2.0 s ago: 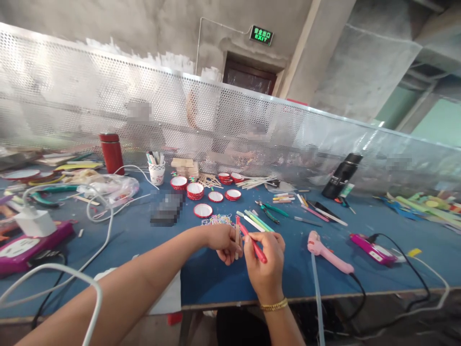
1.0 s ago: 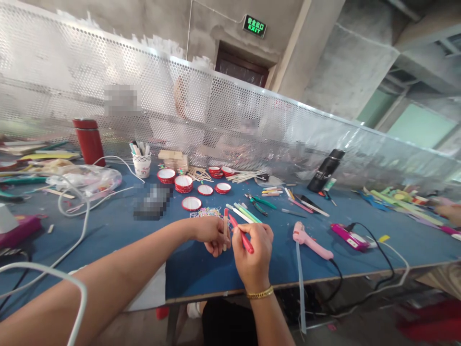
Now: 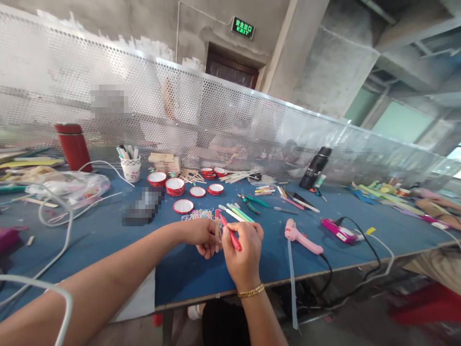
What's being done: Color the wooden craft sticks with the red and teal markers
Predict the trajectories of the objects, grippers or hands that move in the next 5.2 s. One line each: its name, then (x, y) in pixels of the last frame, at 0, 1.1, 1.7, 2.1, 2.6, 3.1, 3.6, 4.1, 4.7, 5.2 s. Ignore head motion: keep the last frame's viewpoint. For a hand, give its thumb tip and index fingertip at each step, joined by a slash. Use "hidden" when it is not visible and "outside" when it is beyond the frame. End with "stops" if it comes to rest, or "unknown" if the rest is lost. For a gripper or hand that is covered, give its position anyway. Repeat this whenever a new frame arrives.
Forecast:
red marker: (230, 233) (228, 231) (229, 230) (231, 234) (229, 235) (230, 235) (237, 226) (233, 230) (234, 235) (233, 235)
right hand: (227, 229)/(227, 230) (226, 227)/(226, 227) (226, 227)/(226, 226) (228, 229)/(228, 231) (228, 231)/(227, 233) (229, 230)/(228, 233) (231, 226)/(228, 217) (227, 227)/(227, 218) (231, 230)/(231, 233) (229, 230)/(229, 233)

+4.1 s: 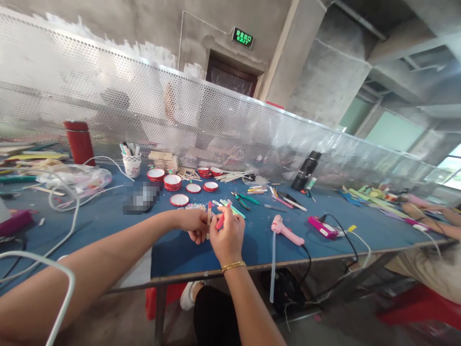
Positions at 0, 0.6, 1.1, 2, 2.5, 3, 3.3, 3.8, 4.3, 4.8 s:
right hand: (217, 217)/(217, 209) (219, 219)/(219, 221) stops

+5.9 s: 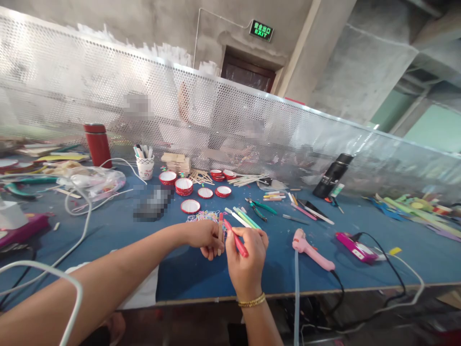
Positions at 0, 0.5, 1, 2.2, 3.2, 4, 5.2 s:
right hand: (233, 232)/(232, 234) (232, 232)/(232, 233) (231, 233)/(231, 234) (231, 234)/(230, 236) (231, 233)/(230, 236) (233, 232)/(231, 232) (230, 234)/(227, 225)

